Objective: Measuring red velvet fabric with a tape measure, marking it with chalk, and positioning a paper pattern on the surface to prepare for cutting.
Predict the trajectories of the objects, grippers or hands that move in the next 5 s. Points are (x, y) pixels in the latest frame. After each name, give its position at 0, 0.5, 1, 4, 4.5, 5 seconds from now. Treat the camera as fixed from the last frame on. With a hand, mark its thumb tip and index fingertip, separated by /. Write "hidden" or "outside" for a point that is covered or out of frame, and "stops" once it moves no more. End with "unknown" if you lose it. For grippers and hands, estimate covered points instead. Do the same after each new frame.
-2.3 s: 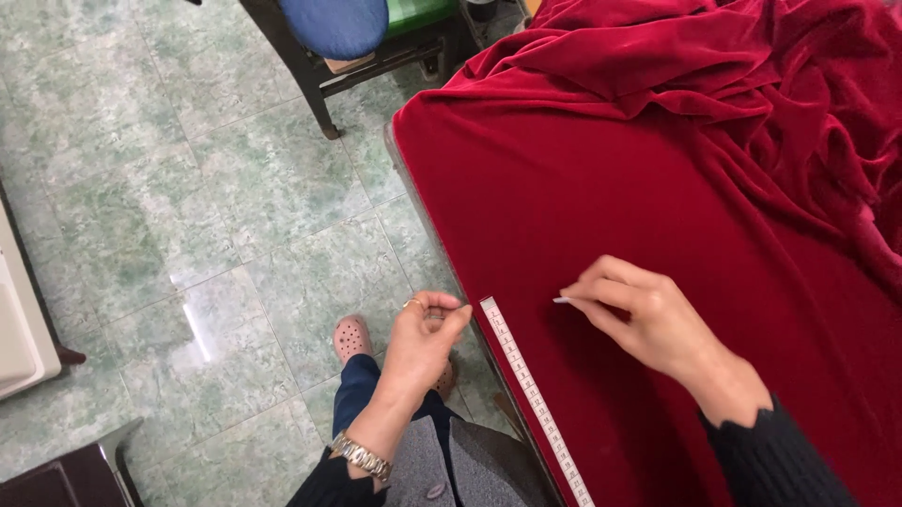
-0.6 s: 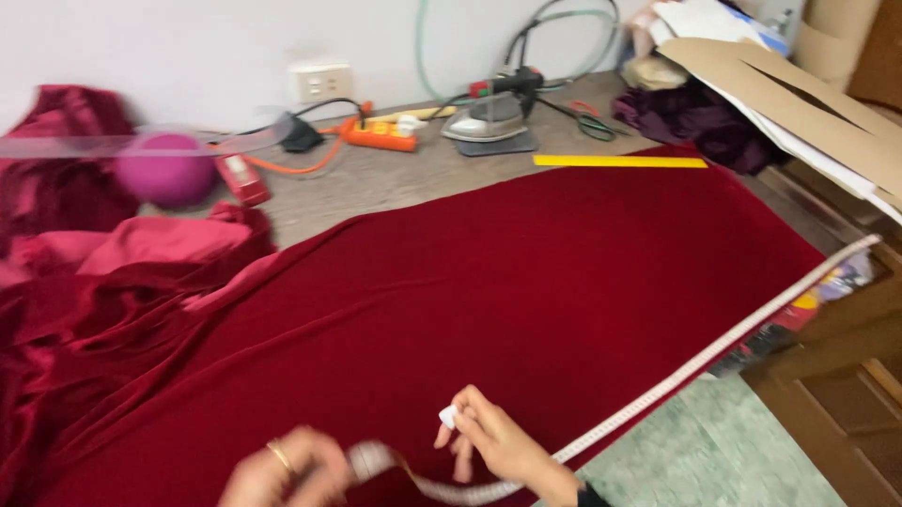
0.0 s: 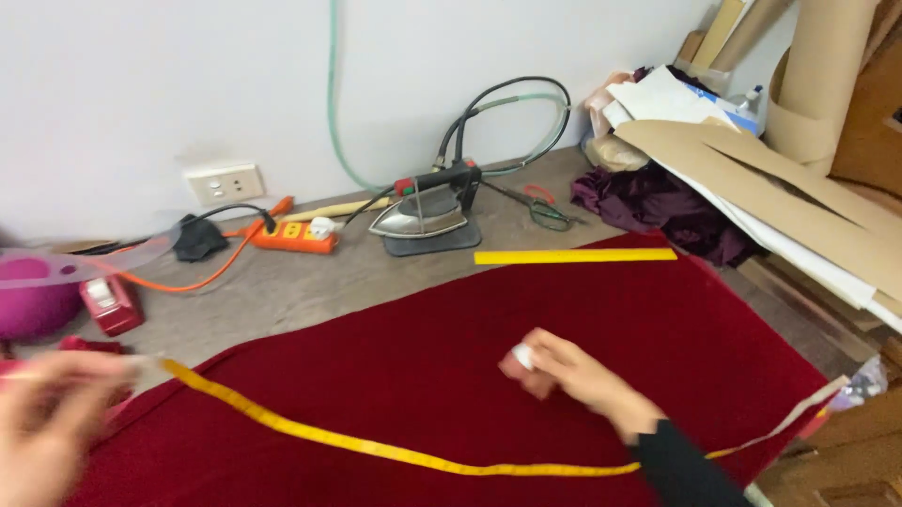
yellow and white tape measure: (423, 461) (521, 377) (419, 313) (287, 282) stops
white tailor's chalk: (524, 356) (507, 349) (480, 172) (776, 421) (816, 320) (829, 264)
brown paper pattern with dart slit: (775, 190) (775, 190) (775, 190) (775, 190) (775, 190) (801, 199)
left hand: (124, 371)/(136, 383) (187, 326)/(219, 315) (161, 327)/(183, 305) unknown
right hand: (524, 353)/(517, 357) (512, 350)/(512, 353) (489, 173)/(492, 182) (781, 414)/(769, 410) (814, 323)/(816, 325) (792, 253)/(787, 251)

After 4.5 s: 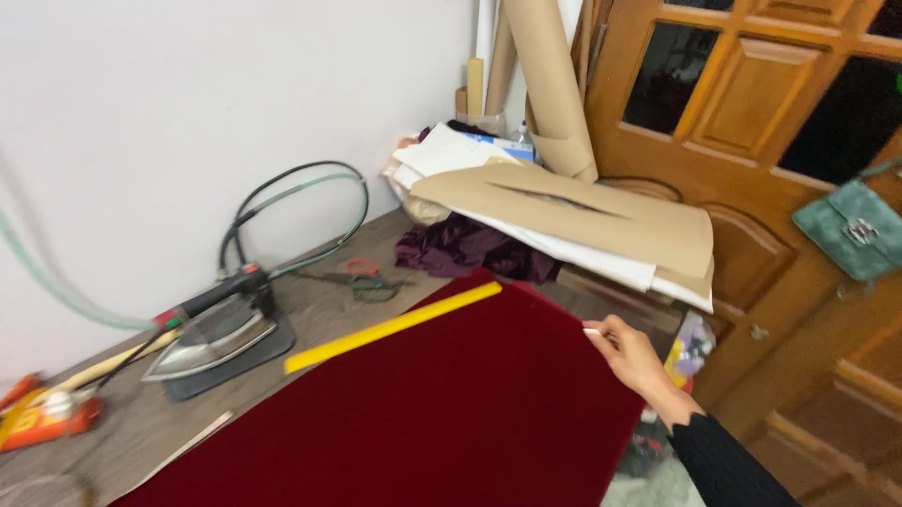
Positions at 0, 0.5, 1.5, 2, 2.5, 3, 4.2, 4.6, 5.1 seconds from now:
white tailor's chalk: (592, 332) (595, 273) (598, 189) (599, 190) (604, 187) (590, 234) outside outside outside
translucent French curve ruler: hidden hidden hidden (553, 219) (569, 238) (472, 322) outside outside outside
brown paper pattern with dart slit: (571, 214) (586, 205) (613, 162) (612, 165) (615, 167) (603, 205) hidden hidden hidden
right hand: (590, 336)/(595, 337) (587, 262)/(584, 261) (601, 187)/(601, 190) (602, 189)/(598, 190) (607, 188)/(605, 186) (594, 234)/(592, 234) outside outside outside

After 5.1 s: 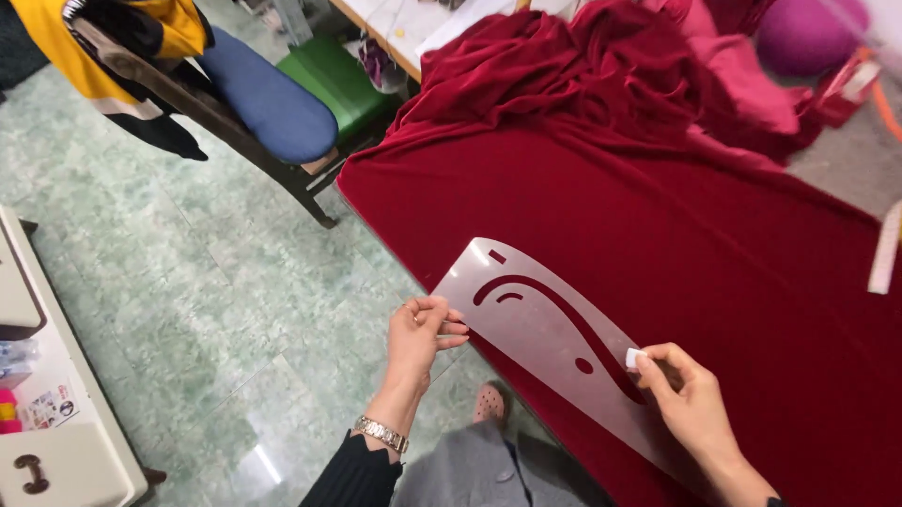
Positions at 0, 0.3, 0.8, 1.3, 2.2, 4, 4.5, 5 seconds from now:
white tailor's chalk: (634, 359) (611, 348) (616, 358) (605, 362) (596, 364) outside outside outside
translucent French curve ruler: (581, 359) (541, 323) (529, 326) (501, 312) (500, 309) (546, 347) (503, 300) (552, 363)
left hand: (443, 303)/(444, 308) (432, 287)/(429, 293) (460, 347)/(467, 317) (483, 353)/(493, 306) (478, 342)/(488, 303) (450, 253)/(441, 257) stops
right hand: (639, 361)/(630, 368) (616, 348)/(607, 357) (621, 359)/(614, 365) (609, 363)/(605, 368) (601, 364)/(595, 373) outside unknown

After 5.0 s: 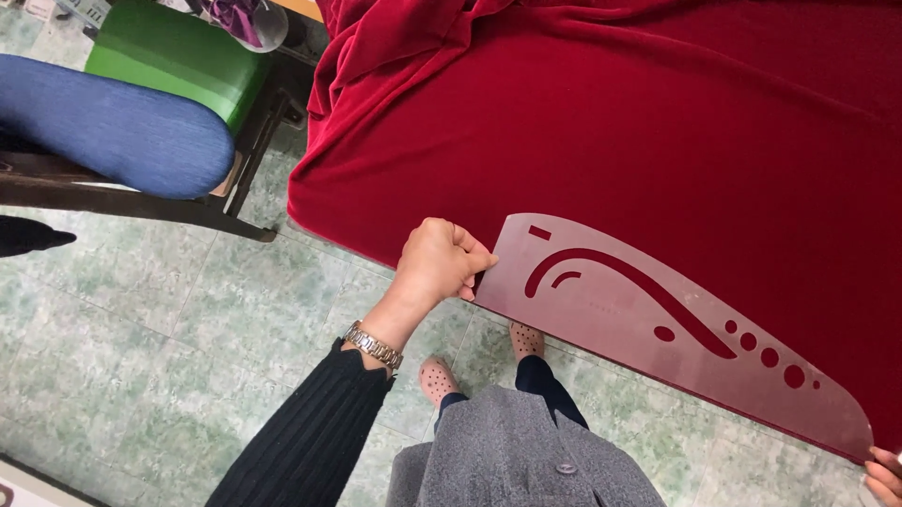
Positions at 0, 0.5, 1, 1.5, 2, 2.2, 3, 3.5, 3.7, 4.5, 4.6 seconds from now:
white tailor's chalk: (899, 453) outside outside outside (901, 458) (900, 459) (882, 339) (543, 208) (507, 204) (493, 213) (493, 215)
translucent French curve ruler: (665, 321) (672, 319) (694, 318) (695, 318) (688, 319) (685, 320) (671, 328) (630, 300) (598, 288) (581, 301) (583, 302)
left hand: (496, 259)/(486, 268) (488, 263)/(488, 264) (487, 261)/(479, 263) (488, 258)/(477, 261) (486, 261)/(484, 262) (496, 260)/(491, 265) (539, 320)/(532, 298) (588, 320)/(558, 271) (495, 305)/(490, 293) (484, 306)/(485, 308) (485, 305)/(487, 308)
right hand: (900, 458)/(870, 440) outside/(899, 464) outside outside outside/(888, 461) outside/(894, 467) (876, 354)/(872, 343) (544, 211)/(542, 214) (508, 200)/(510, 209) (494, 210)/(498, 217) (495, 210)/(499, 218)

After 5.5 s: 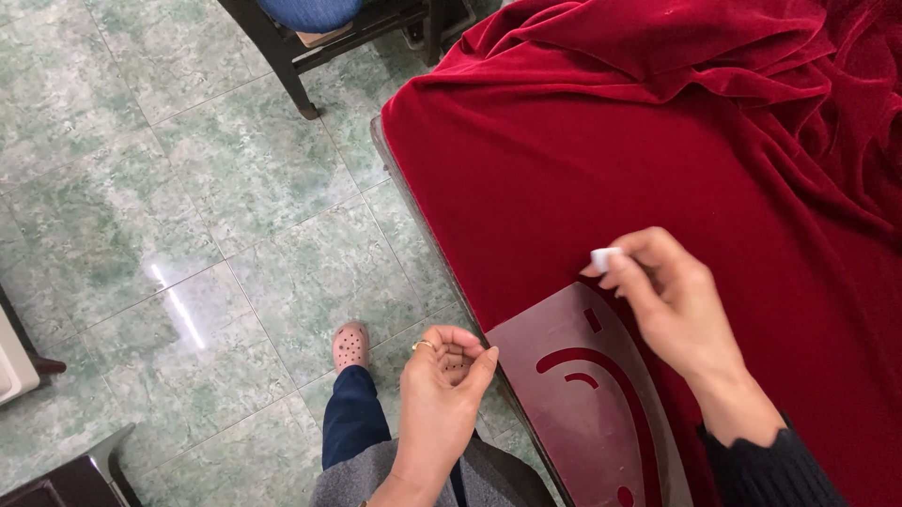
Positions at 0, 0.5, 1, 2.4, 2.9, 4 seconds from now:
white tailor's chalk: (605, 259) (626, 272) (625, 275) outside outside (545, 287)
translucent French curve ruler: (599, 422) (597, 422) (597, 421) (598, 447) stops
left hand: (493, 351)/(477, 349) (498, 348)/(492, 356) (497, 349)/(494, 362) (533, 400)/(552, 377) (507, 427)/(558, 385) (565, 390)/(543, 324)
right hand: (607, 260)/(601, 264) (628, 268)/(618, 275) (625, 268)/(618, 279) outside outside (548, 294)/(537, 287)

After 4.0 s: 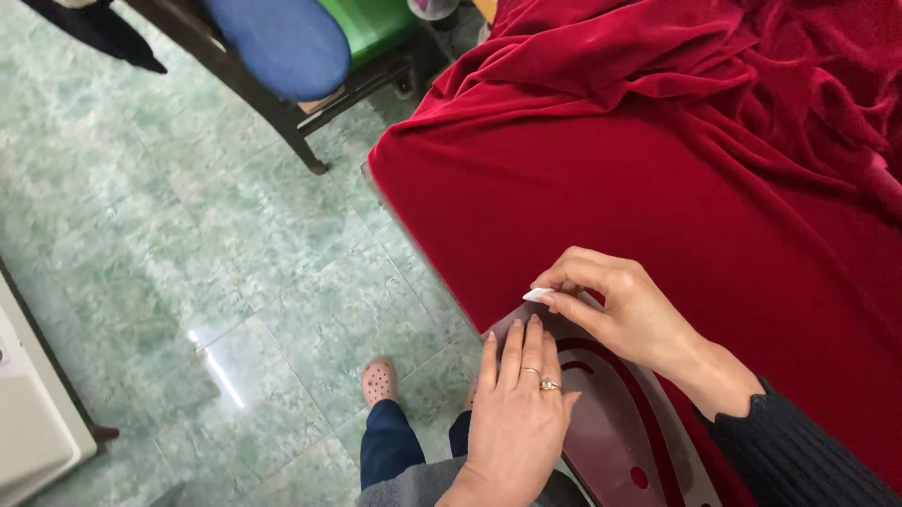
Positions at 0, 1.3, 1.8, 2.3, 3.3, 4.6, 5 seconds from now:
white tailor's chalk: (537, 294) (476, 332) (525, 297) (520, 301) (496, 320) outside outside
left hand: (578, 391)/(546, 331) (567, 391)/(544, 339) (565, 390)/(540, 335) (563, 388)/(538, 334) (558, 387)/(540, 337) (514, 311)/(506, 295) (499, 299)/(495, 301)
right hand: (541, 300)/(530, 296) (493, 325)/(484, 329) (537, 296)/(532, 296) (533, 296)/(533, 301) (511, 316)/(506, 318) outside outside

